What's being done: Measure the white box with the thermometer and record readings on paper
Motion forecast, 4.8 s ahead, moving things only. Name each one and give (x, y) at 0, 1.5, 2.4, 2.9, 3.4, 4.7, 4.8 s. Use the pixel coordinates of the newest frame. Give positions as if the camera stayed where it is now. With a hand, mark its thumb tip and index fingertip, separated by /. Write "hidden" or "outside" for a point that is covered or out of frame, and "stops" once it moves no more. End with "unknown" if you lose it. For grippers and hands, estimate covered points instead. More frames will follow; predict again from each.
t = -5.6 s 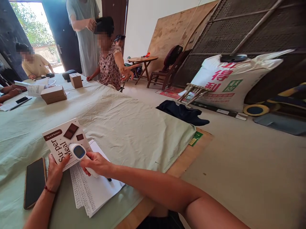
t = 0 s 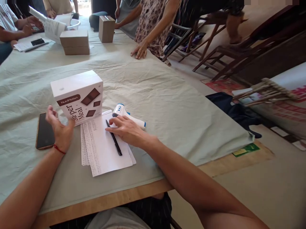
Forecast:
white and blue infrared thermometer: (127, 115) (122, 113) (114, 126) (126, 113) (129, 117) stops
black pen: (114, 138) (113, 141) (113, 141) (113, 141) (112, 139) (119, 128) (118, 128)
stack of paper record sheets: (106, 148) (106, 138) (103, 140) stops
right hand: (115, 127)/(107, 130) (122, 121)/(120, 114) (104, 139)/(108, 134) (127, 121)/(125, 111) (122, 137)/(122, 140) (101, 131)/(101, 132) (100, 131)/(101, 132)

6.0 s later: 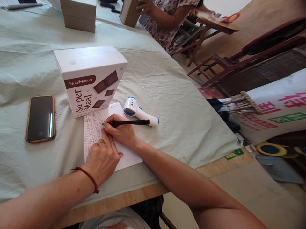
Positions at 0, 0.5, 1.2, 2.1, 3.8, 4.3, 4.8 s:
white Super Meal box: (90, 80) (90, 80) (90, 80) (90, 80) (90, 80) (85, 72) (92, 80)
white and blue infrared thermometer: (139, 111) (139, 111) (139, 111) (139, 111) (139, 111) (139, 111) (133, 109)
black pen: (126, 123) (126, 122) (125, 123) (126, 122) (118, 137) (121, 136) (130, 153)
left hand: (118, 152)/(109, 139) (118, 153)/(109, 139) (118, 152)/(108, 136) (117, 152)/(109, 135) (77, 113)/(62, 111) (81, 100)/(73, 92) (78, 99)/(76, 93)
right hand: (106, 124)/(106, 125) (106, 124)/(106, 125) (106, 124)/(106, 125) (106, 124)/(107, 125) (116, 127)/(107, 127) (111, 141)/(107, 129) (133, 118)/(132, 108)

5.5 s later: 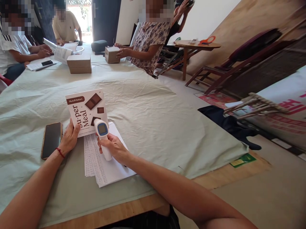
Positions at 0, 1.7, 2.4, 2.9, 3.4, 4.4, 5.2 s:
white and blue infrared thermometer: (103, 135) hidden (131, 113) (124, 127) (129, 131) stops
black pen: (124, 165) (124, 165) (124, 165) (124, 165) (118, 147) (119, 138) (117, 133)
stack of paper record sheets: (107, 162) (107, 162) (107, 162) (107, 162) (107, 162) (108, 150) (106, 149)
left hand: (79, 124)/(80, 119) (85, 127)/(82, 120) (86, 128)/(79, 122) (83, 128)/(74, 120) unknown

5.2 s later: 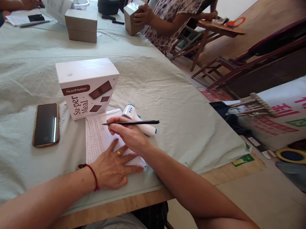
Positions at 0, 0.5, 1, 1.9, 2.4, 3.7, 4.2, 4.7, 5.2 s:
black pen: (131, 123) (130, 133) (127, 131) stops
left hand: (129, 176)/(143, 169) (121, 159)/(115, 148) (122, 160)/(113, 141) stops
right hand: (110, 125)/(108, 124) (109, 131)/(111, 133) stops

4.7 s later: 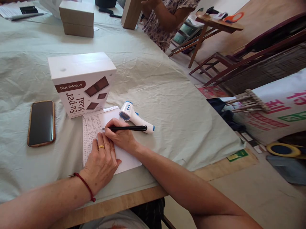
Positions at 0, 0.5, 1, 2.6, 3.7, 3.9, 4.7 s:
white Super Meal box: (82, 84) (82, 84) (82, 84) (77, 84) (88, 94) stops
white and blue infrared thermometer: (134, 117) (134, 117) (134, 117) (134, 117) (128, 113) (129, 112) (111, 124)
black pen: (125, 128) (125, 128) (127, 127) (115, 135) (116, 136) (116, 136) hidden
left hand: (119, 158)/(110, 137) (119, 158)/(110, 137) (118, 158)/(110, 137) (79, 107)/(64, 93) (79, 104)/(75, 99) stops
right hand: (107, 128)/(108, 131) (107, 129)/(108, 131) (108, 128)/(109, 130) (109, 138)/(105, 127) (131, 122)/(131, 115) (132, 120)/(132, 118) (101, 132)/(98, 128)

